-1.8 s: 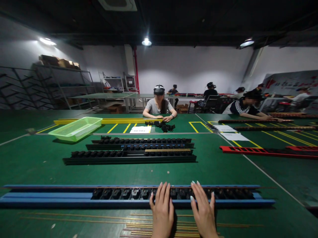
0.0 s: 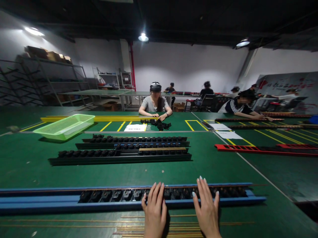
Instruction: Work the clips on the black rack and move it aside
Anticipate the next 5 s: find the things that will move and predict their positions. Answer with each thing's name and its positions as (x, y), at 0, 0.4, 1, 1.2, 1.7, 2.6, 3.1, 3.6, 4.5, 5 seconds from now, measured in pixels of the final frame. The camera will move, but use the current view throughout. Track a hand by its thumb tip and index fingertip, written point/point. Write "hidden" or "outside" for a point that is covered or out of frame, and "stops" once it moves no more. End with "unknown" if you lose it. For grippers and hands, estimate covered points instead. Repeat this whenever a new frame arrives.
right hand: (195, 195)/(199, 180) (199, 193)/(202, 179) (208, 194)/(209, 180) (209, 194)/(209, 180) (219, 194)/(218, 180) (228, 196)/(226, 181) unknown

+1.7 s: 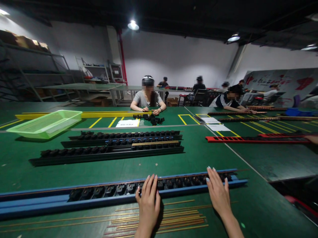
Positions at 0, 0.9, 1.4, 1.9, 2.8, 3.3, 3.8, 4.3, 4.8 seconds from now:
right hand: (208, 181)/(208, 169) (216, 182)/(214, 169) unknown

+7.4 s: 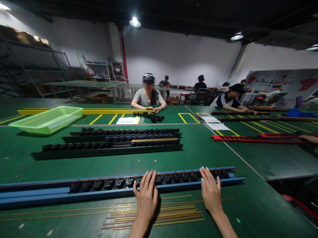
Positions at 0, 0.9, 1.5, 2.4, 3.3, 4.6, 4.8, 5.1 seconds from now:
right hand: (203, 182)/(201, 169) (192, 183)/(190, 170) (186, 182)/(185, 169) (178, 185)/(177, 171) (179, 184)/(177, 171) (174, 184)/(173, 170) (171, 184)/(171, 170) (164, 186)/(165, 171)

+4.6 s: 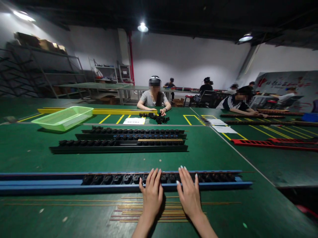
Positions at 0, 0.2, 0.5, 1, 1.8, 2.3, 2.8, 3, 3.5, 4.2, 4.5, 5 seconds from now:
left hand: (158, 183)/(162, 170) (157, 184)/(162, 171) (158, 184)/(162, 171) (157, 183)/(162, 171) (159, 184)/(162, 171) (160, 185)/(165, 171) (156, 184)/(157, 172) (152, 184)/(152, 170) (146, 182)/(148, 170) (138, 181)/(139, 171) (136, 180)/(138, 170) (132, 180)/(133, 171)
right hand: (179, 183)/(178, 169) (176, 183)/(176, 169) (169, 184)/(171, 170) (169, 185)/(169, 171) (166, 185)/(165, 171) stops

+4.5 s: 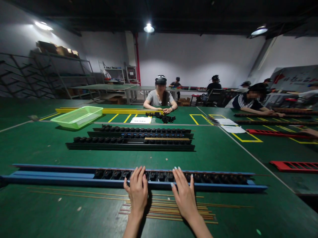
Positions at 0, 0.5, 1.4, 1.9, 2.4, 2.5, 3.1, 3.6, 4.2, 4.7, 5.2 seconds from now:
left hand: (143, 177)/(144, 167) (139, 176)/(140, 168) (133, 175)/(133, 166) (131, 174)/(132, 166) (128, 174)/(129, 165) (128, 174)/(129, 165) (120, 173)/(120, 165) (113, 170)/(114, 163) (107, 173)/(108, 165) (100, 174)/(101, 165) (103, 174)/(104, 165)

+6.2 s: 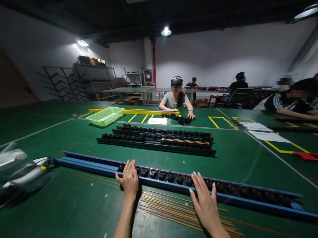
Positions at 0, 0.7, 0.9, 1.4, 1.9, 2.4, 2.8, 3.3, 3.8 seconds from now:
left hand: (134, 168)/(136, 161) (138, 170)/(141, 162) (139, 170)/(141, 161) (139, 170)/(141, 161) (149, 173)/(152, 163) (154, 174)/(157, 164) (156, 176)/(160, 165) stops

